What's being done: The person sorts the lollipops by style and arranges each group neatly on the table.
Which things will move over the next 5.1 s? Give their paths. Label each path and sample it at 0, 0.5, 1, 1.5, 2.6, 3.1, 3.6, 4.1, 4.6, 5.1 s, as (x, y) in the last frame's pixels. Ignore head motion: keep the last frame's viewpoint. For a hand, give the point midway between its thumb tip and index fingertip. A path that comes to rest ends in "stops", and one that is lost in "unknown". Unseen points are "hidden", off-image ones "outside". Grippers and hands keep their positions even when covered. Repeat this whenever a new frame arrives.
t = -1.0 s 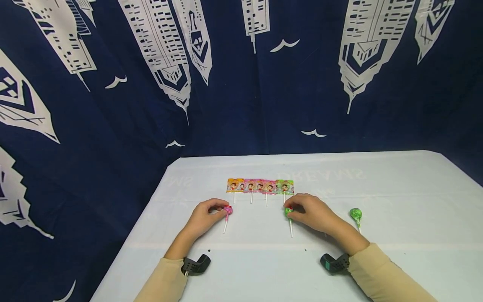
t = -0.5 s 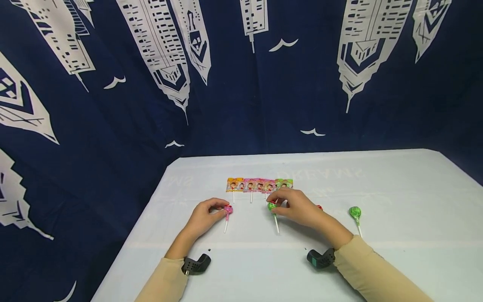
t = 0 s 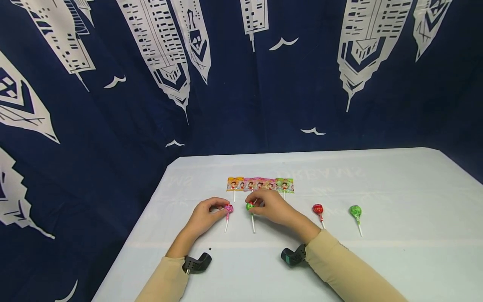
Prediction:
round green lollipop: (250, 209) (240, 211) stops
right hand: (253, 207) (242, 209) (240, 210) (239, 209) (263, 202) (290, 196) (311, 203) (322, 206) stops

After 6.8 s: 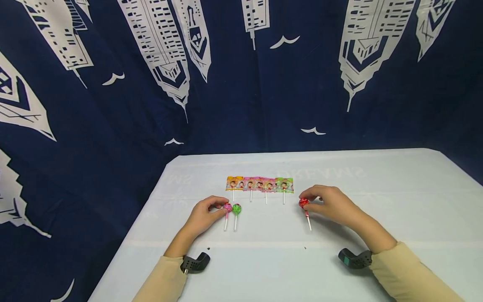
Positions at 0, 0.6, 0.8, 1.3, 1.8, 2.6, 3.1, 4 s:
round red lollipop: (304, 205) (277, 203) (268, 206) (255, 211) (249, 211) stops
right hand: (308, 204) (281, 202) (271, 205) (259, 210) (252, 209) (248, 209) (248, 209) (269, 207)

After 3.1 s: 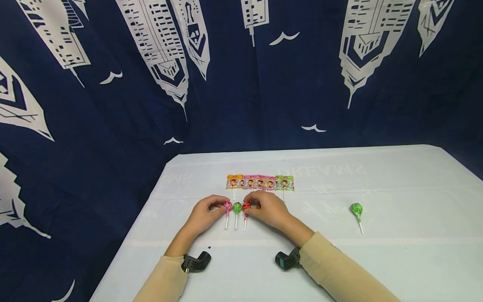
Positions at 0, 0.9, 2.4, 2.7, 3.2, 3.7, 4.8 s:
round green lollipop: (357, 211) (357, 211) (357, 211) (357, 211) (356, 210) (355, 210) (314, 203)
right hand: (249, 207) (270, 205) (350, 204) (354, 205) (357, 206) (355, 206) (317, 201)

